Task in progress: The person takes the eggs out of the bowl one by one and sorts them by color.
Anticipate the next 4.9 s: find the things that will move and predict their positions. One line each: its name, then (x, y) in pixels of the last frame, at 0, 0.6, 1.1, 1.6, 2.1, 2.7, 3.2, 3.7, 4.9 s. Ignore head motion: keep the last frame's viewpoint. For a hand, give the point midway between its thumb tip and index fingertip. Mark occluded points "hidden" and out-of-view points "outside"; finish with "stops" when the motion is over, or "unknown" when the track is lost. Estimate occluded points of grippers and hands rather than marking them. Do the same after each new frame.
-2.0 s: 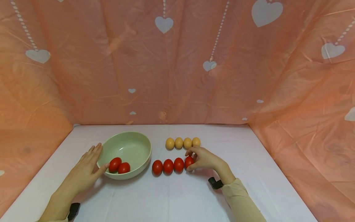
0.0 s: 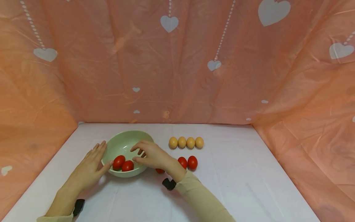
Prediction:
red egg: (128, 166) (127, 167) (127, 167) (129, 165) (130, 162) (130, 155) (136, 150) (153, 147) (202, 150)
right hand: (130, 156) (123, 163) (122, 166) (123, 166) (124, 163) (124, 156) (130, 151) (148, 148) (197, 150)

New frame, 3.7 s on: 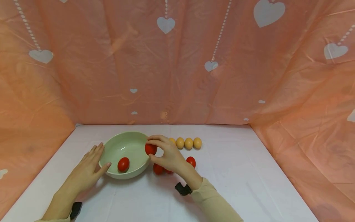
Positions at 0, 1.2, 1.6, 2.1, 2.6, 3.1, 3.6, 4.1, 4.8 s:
red egg: (151, 149) (199, 151) (202, 157) (201, 162) stops
right hand: (146, 149) (195, 150) (197, 156) (197, 162) (197, 163) (197, 161) (192, 151) (179, 145) (154, 142)

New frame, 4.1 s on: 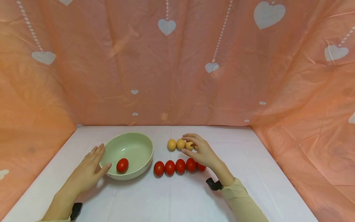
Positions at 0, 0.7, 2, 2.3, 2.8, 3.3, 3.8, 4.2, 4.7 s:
red egg: (123, 165) (123, 165) (122, 166) (122, 165) (120, 164) (122, 164) (123, 159) (126, 153) (134, 147)
right hand: (180, 146) (154, 143) (120, 163) (118, 164) (115, 165) (116, 165) (117, 159) (122, 154) (130, 147)

